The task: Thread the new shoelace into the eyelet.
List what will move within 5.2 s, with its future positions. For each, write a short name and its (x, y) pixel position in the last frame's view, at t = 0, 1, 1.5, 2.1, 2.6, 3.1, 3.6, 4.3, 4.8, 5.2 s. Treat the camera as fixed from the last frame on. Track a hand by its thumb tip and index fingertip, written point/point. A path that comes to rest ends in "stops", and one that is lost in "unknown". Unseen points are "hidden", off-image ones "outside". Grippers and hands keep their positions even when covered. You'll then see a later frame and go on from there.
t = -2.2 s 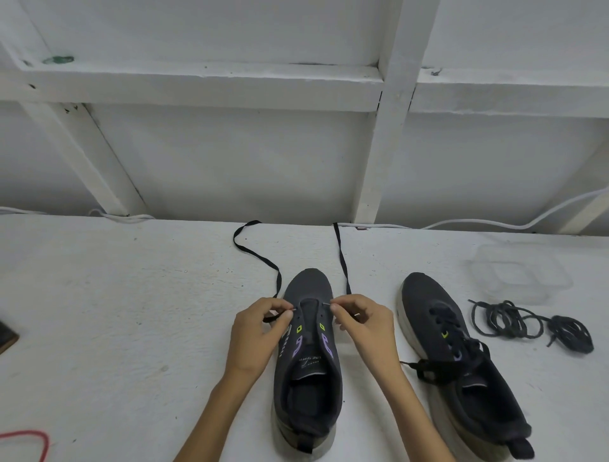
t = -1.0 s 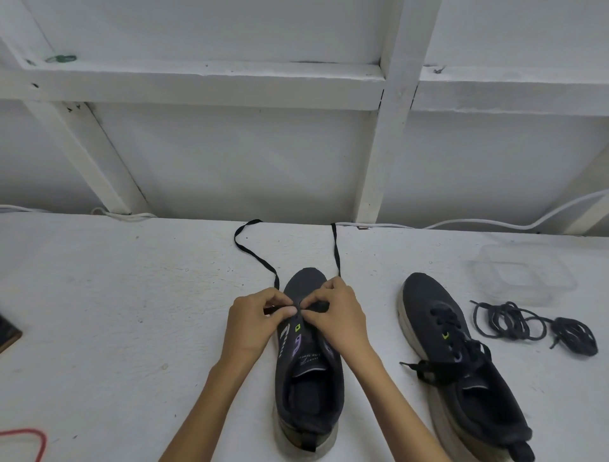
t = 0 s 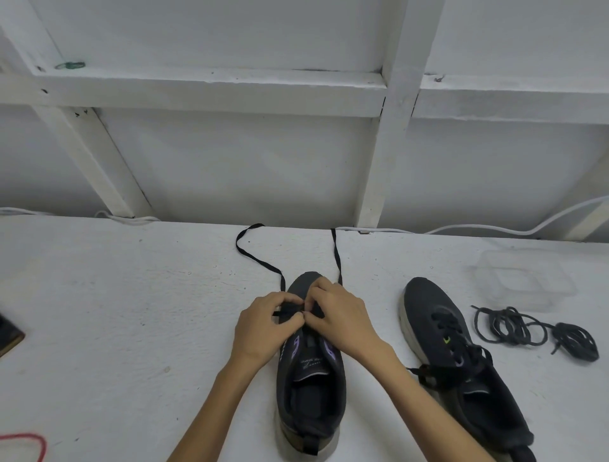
flat black shoelace: (282, 277) (270, 275) (270, 276) (267, 273) (266, 277) (269, 277) (269, 278) (310, 276) (312, 231) (322, 258)
dark sneaker with purple marks: (310, 364) (311, 356) (313, 356) (311, 357) (310, 356) (311, 352) (311, 352) (312, 348) (309, 342) (309, 342)
left hand: (302, 314)/(305, 302) (317, 310)/(317, 306) (322, 311)/(319, 311) (296, 294)/(300, 296) (305, 311)/(296, 288) (307, 296)/(310, 296) (325, 310)/(313, 291) (330, 306)/(326, 291) (330, 309)/(325, 293) (331, 306)/(324, 285)
right hand: (302, 308)/(308, 308) (330, 309)/(326, 308) (316, 315)/(325, 310) (323, 311)/(323, 306) (315, 301)/(314, 299) (320, 301)/(316, 297) (317, 290)/(309, 289) (316, 265)/(309, 259) (317, 172)/(314, 162) (302, 278)/(329, 294)

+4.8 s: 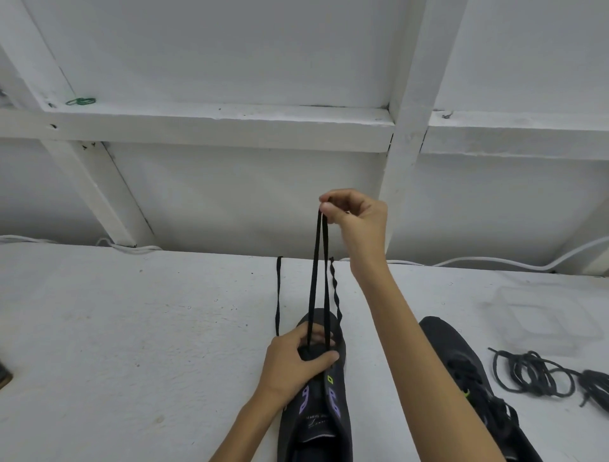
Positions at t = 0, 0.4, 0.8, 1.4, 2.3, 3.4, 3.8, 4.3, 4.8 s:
flat black shoelace: (319, 271) (328, 297) (319, 298) (310, 276) (368, 306) (322, 289) (326, 246) (320, 260) (317, 290)
left hand: (337, 353)/(332, 335) (338, 349)/(330, 326) (339, 349)/(332, 331) (339, 354)/(334, 338) (336, 353)/(335, 336) (340, 355)/(331, 312) (340, 359)/(332, 320) (340, 358)/(333, 318) (339, 355)/(327, 329)
right hand: (324, 209)/(321, 200) (308, 318)/(336, 336) (307, 299)/(326, 313) (317, 224)/(310, 223) (409, 249)/(410, 246) (321, 275)/(321, 278) (325, 148)/(325, 151) (339, 244)/(343, 241) (306, 322)/(321, 336)

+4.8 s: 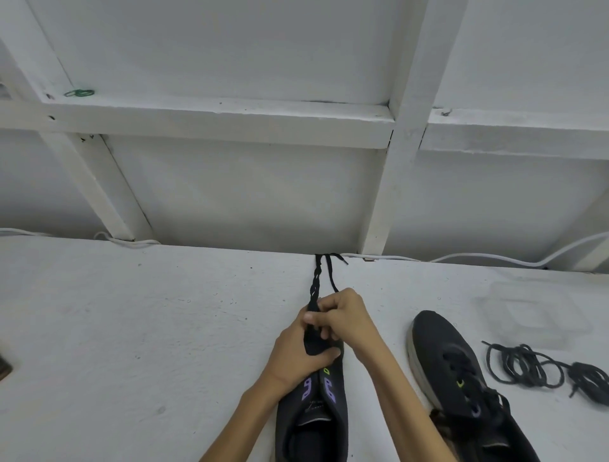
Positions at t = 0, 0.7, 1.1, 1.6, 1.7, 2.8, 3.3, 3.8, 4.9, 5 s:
flat black shoelace: (317, 284) (329, 290) (341, 299) (276, 341) (274, 341) (283, 319) (292, 330) (310, 339) (318, 343) (317, 343)
left hand: (338, 348)/(326, 322) (333, 325)/(337, 320) (331, 311)/(338, 316) (182, 330)/(177, 316) (169, 343)/(165, 325) (254, 303)/(263, 307) (299, 289)/(297, 286) (280, 290)/(289, 297) (319, 357)/(322, 345) (319, 356)/(323, 349)
right hand: (306, 315)/(321, 329) (330, 308)/(339, 267) (351, 271)/(351, 278) (365, 444)/(389, 449) (362, 451)/(389, 455) (372, 312)/(359, 312) (349, 301)/(345, 303) (332, 344)/(330, 348) (326, 349)/(325, 353) (320, 349)/(326, 353)

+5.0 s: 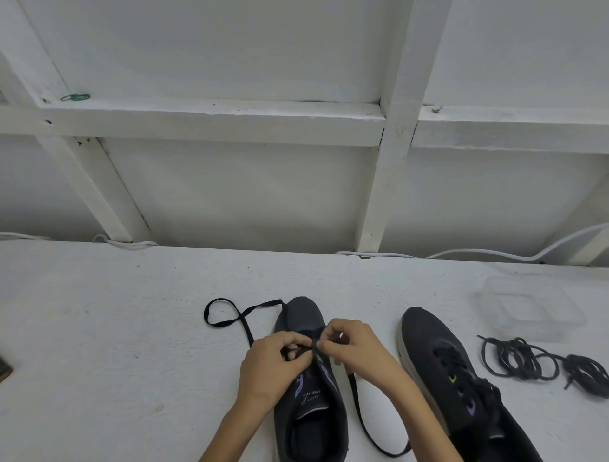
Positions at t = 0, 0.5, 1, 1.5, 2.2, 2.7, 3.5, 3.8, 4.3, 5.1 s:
flat black shoelace: (312, 339) (307, 334) (246, 318) (243, 319) (241, 320) (241, 320) (247, 318) (301, 340) (310, 338) (316, 310)
dark sneaker with purple marks: (309, 383) (310, 384) (309, 385) (309, 387) (309, 398) stops
left hand: (314, 352)/(318, 345) (295, 338)/(297, 345) (272, 340)/(289, 340) (286, 352)/(288, 351) (289, 346)/(292, 349) (292, 352)/(294, 348) (302, 349)/(303, 344) (297, 341)/(304, 341) (303, 342)/(309, 336) (329, 347)/(329, 328)
right hand: (315, 345)/(321, 349) (326, 345)/(307, 326) (307, 331)/(302, 335) (296, 352)/(295, 344) (297, 353)/(294, 343) (297, 355)/(294, 347) (312, 336)/(308, 337) (306, 338)/(306, 332) (304, 335)/(299, 321) (316, 267)/(317, 263)

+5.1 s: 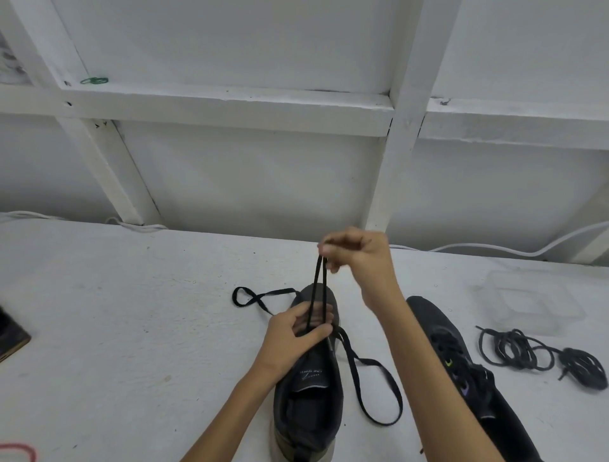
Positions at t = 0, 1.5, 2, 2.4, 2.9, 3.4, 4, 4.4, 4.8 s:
flat black shoelace: (319, 291) (315, 268) (320, 281) (316, 248) (326, 235) (316, 246) (316, 273) (315, 274) (332, 284)
left hand: (331, 327)/(331, 309) (329, 316)/(330, 304) (338, 323)/(336, 308) (337, 329)/(334, 310) (336, 333)/(325, 289) (338, 334)/(319, 292) (335, 333)/(305, 274) (336, 330)/(317, 303) (326, 310)/(322, 288)
right hand: (321, 250)/(322, 245) (324, 214)/(326, 222) (313, 264)/(326, 278) (314, 178)/(316, 191) (333, 162)/(329, 168) (332, 227)/(341, 242) (309, 282)/(319, 294) (308, 268)/(316, 279) (333, 274)/(329, 269)

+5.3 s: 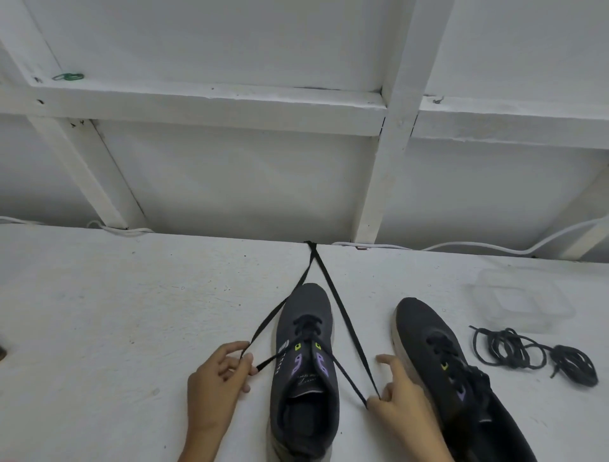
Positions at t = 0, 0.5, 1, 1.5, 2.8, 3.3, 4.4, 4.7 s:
left hand: (252, 356)/(252, 350) (211, 391)/(227, 344) (224, 379)/(227, 372) (240, 331)/(233, 341) (290, 328)/(298, 325) (312, 343)/(319, 341) (283, 315)/(286, 326) (295, 316)/(299, 318)
right hand: (368, 402)/(372, 358) (368, 432)/(374, 429) (357, 363)/(355, 363) (351, 342)/(353, 335) (327, 350)/(323, 352) (328, 336)/(324, 338) (331, 343)/(325, 332) (298, 331)/(301, 324)

